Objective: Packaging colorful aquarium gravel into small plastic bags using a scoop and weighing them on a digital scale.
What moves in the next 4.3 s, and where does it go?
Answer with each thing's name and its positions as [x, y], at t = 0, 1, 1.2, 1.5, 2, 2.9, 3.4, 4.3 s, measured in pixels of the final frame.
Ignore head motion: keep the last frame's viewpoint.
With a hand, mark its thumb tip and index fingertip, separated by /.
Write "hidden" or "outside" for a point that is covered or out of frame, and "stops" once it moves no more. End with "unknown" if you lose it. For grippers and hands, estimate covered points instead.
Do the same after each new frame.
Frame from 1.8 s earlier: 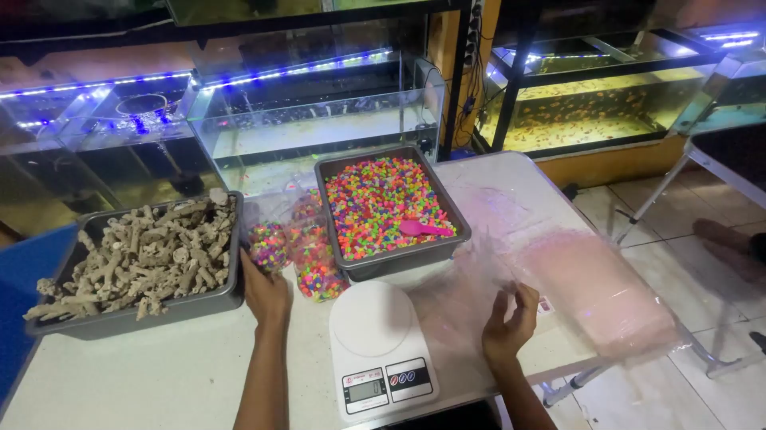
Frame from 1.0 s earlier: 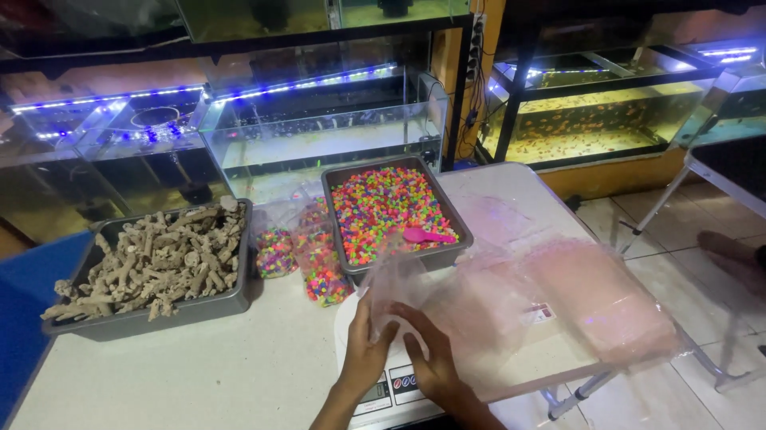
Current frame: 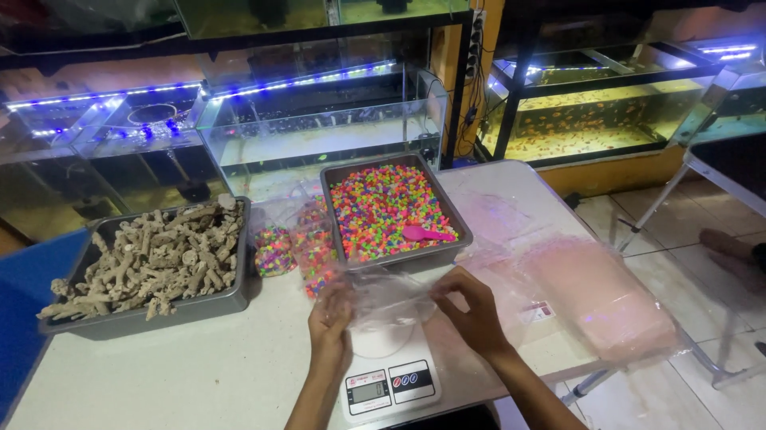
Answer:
small clear plastic bag: [385, 299] [368, 305] [364, 306] [369, 325] [376, 319] [375, 318] [365, 324] [351, 300]
left hand: [351, 306]/[344, 288] [363, 315]/[357, 299] [365, 317]/[352, 307] [364, 326]/[361, 320] [352, 337]/[362, 316] [394, 349]/[372, 282] [387, 357]/[364, 279] [373, 331]/[336, 270]
right hand: [431, 295]/[436, 296] [373, 347]/[364, 320] [375, 330]/[369, 310] [375, 342]/[370, 326] [372, 370]/[352, 342] [374, 356]/[373, 343] [378, 366]/[373, 338] [424, 234]/[435, 228]

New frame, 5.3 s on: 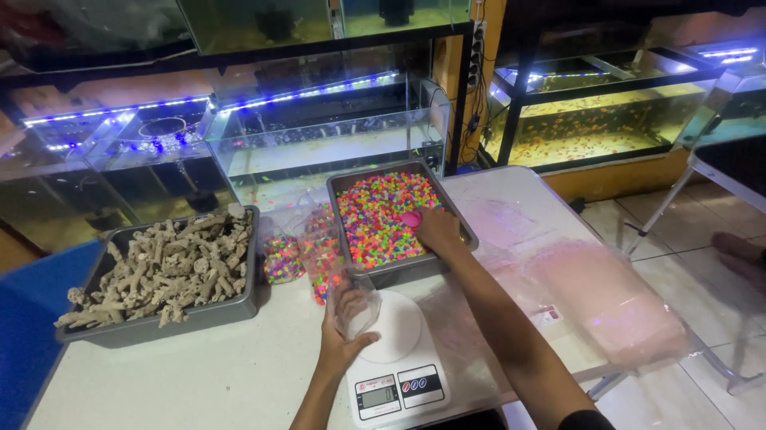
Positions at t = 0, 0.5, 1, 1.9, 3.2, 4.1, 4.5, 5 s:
pink plastic scoop: [416, 220] [410, 229] [431, 244] [394, 246] [404, 221] [380, 269] [377, 273] [371, 273]
left hand: [376, 336]/[346, 280] [376, 335]/[345, 281] [377, 334]/[347, 280] [380, 334]/[348, 279] [385, 334]/[350, 279] [381, 325]/[347, 272] [381, 321]/[347, 275] [382, 312]/[372, 280]
right hand: [414, 228]/[419, 218] [415, 231]/[419, 227] [435, 236]/[439, 242] [386, 242]/[399, 249] [399, 223]/[407, 226] [384, 274]/[384, 262] [382, 272]/[379, 266] [394, 275]/[380, 272]

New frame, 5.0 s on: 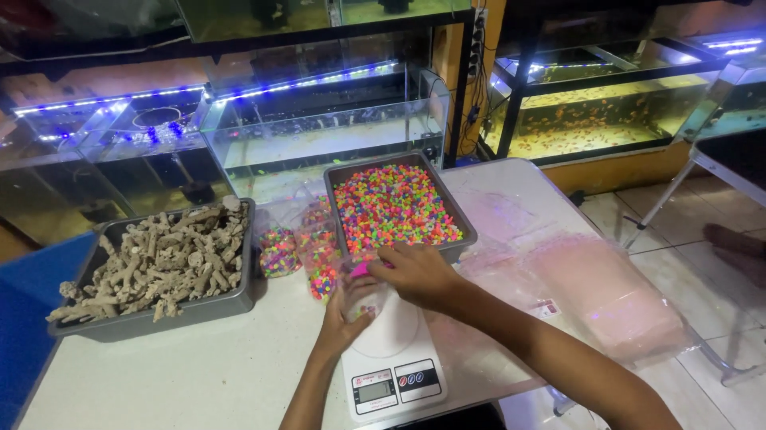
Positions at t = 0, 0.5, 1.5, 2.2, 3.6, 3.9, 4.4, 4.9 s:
small clear plastic bag: [364, 296] [377, 293] [380, 297] [376, 299] [375, 295] [377, 298] [375, 295] [374, 292]
pink plastic scoop: [366, 268] [446, 209] [431, 239] hidden [391, 215] [389, 216] [395, 218] [387, 238]
left hand: [377, 307]/[367, 274] [388, 319]/[362, 262] [383, 321]/[359, 269] [386, 324]/[361, 272] [384, 316]/[359, 269] [388, 323]/[360, 268] [384, 313]/[359, 270] [383, 311]/[358, 268]
right hand: [389, 270]/[374, 266] [450, 222]/[451, 199] [428, 238]/[431, 237] [380, 234]/[389, 231] [388, 223]/[394, 213] [389, 223]/[394, 210] [394, 219]/[395, 217] [387, 239]/[384, 242]

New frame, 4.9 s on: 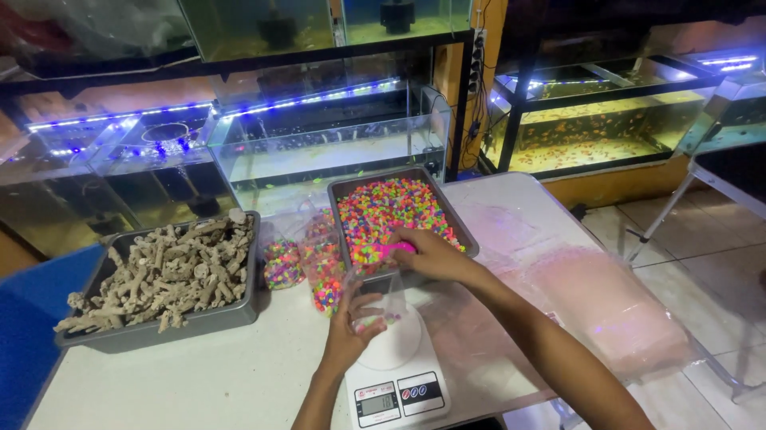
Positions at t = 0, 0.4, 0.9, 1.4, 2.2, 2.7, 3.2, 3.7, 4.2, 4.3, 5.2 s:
pink plastic scoop: [390, 251] [387, 267] [381, 260] [410, 304] [411, 304] [412, 308] [410, 309] [408, 262] [413, 227] [405, 226] [411, 248]
left hand: [387, 325]/[362, 281] [386, 326]/[363, 283] [387, 328]/[362, 282] [383, 347]/[362, 282] [385, 331]/[377, 297] [383, 335]/[371, 289] [388, 337]/[372, 298] [388, 339]/[377, 295] [389, 341]/[374, 294] [388, 340]/[374, 292] [390, 334]/[372, 285]
right hand: [390, 252]/[387, 255] [395, 267]/[397, 267] [396, 262]/[396, 256] [398, 316]/[395, 301] [406, 311]/[404, 309] [405, 312]/[403, 309] [404, 310]/[401, 306] [419, 270]/[419, 260] [422, 232]/[421, 222] [414, 239]/[413, 224] [406, 250]/[409, 254]

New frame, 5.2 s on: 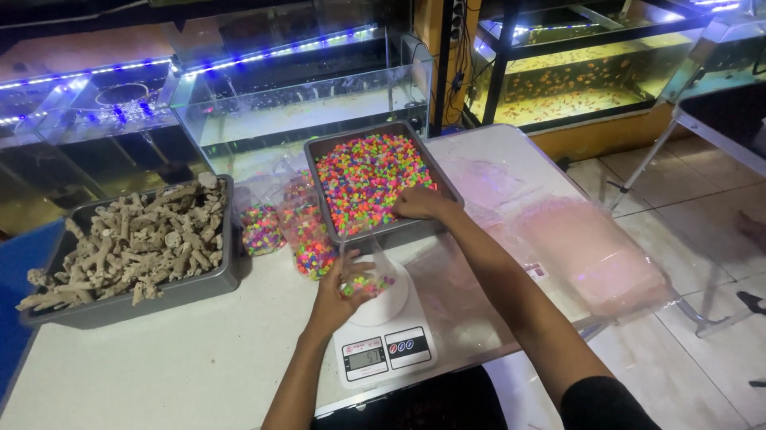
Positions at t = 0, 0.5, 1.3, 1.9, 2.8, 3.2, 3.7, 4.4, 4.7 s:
small clear plastic bag: [366, 272] [367, 271] [369, 270] [358, 274] [357, 275] [361, 277] [339, 276] [361, 281] [358, 269]
pink plastic scoop: [396, 210] [390, 200] [375, 233] [356, 235] [391, 216] [396, 255] [387, 252] [397, 262] [405, 257]
left hand: [378, 296]/[358, 249] [376, 294]/[356, 249] [376, 293]/[362, 254] [370, 292]/[354, 253] [374, 307]/[353, 249] [359, 297]/[348, 255] [345, 300]/[328, 264] [370, 312]/[353, 260] [359, 297]/[341, 247]
right hand: [391, 212]/[395, 216] [396, 198]/[394, 203] [386, 237]/[388, 229] [379, 244]/[377, 234] [379, 258]/[382, 231] [389, 281]/[400, 282] [366, 272]/[367, 270] [386, 276]/[387, 272] [384, 267]/[386, 265]

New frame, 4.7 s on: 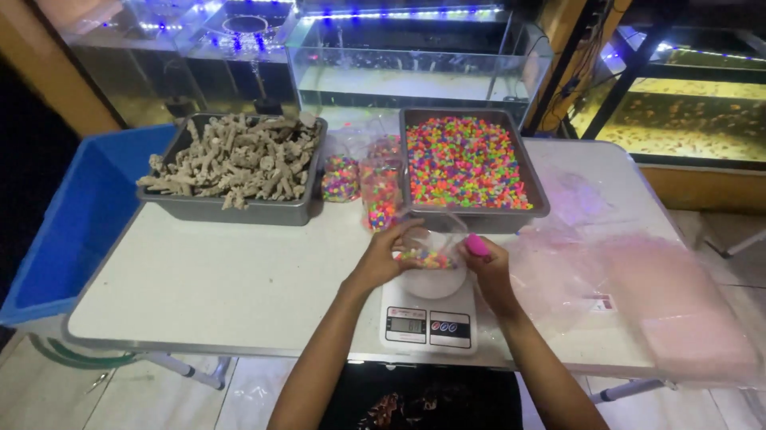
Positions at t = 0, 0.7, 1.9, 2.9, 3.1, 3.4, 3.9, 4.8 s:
pink plastic scoop: [479, 247] [462, 251] [458, 262] [463, 261] [459, 257] [462, 256] [463, 253] [464, 189]
left hand: [424, 270]/[421, 218] [422, 281]/[426, 233] [406, 270]/[400, 230] [406, 273]/[405, 231] [409, 275]/[409, 228] [411, 274]/[398, 219] [419, 253]/[421, 240] [424, 286]/[415, 224]
right hand: [455, 250]/[457, 250] [451, 257]/[450, 243] [445, 254]/[438, 261] [446, 252]/[445, 250] [443, 249]/[441, 249] [444, 249]/[440, 251] [446, 246]/[441, 249] [474, 195]/[473, 188]

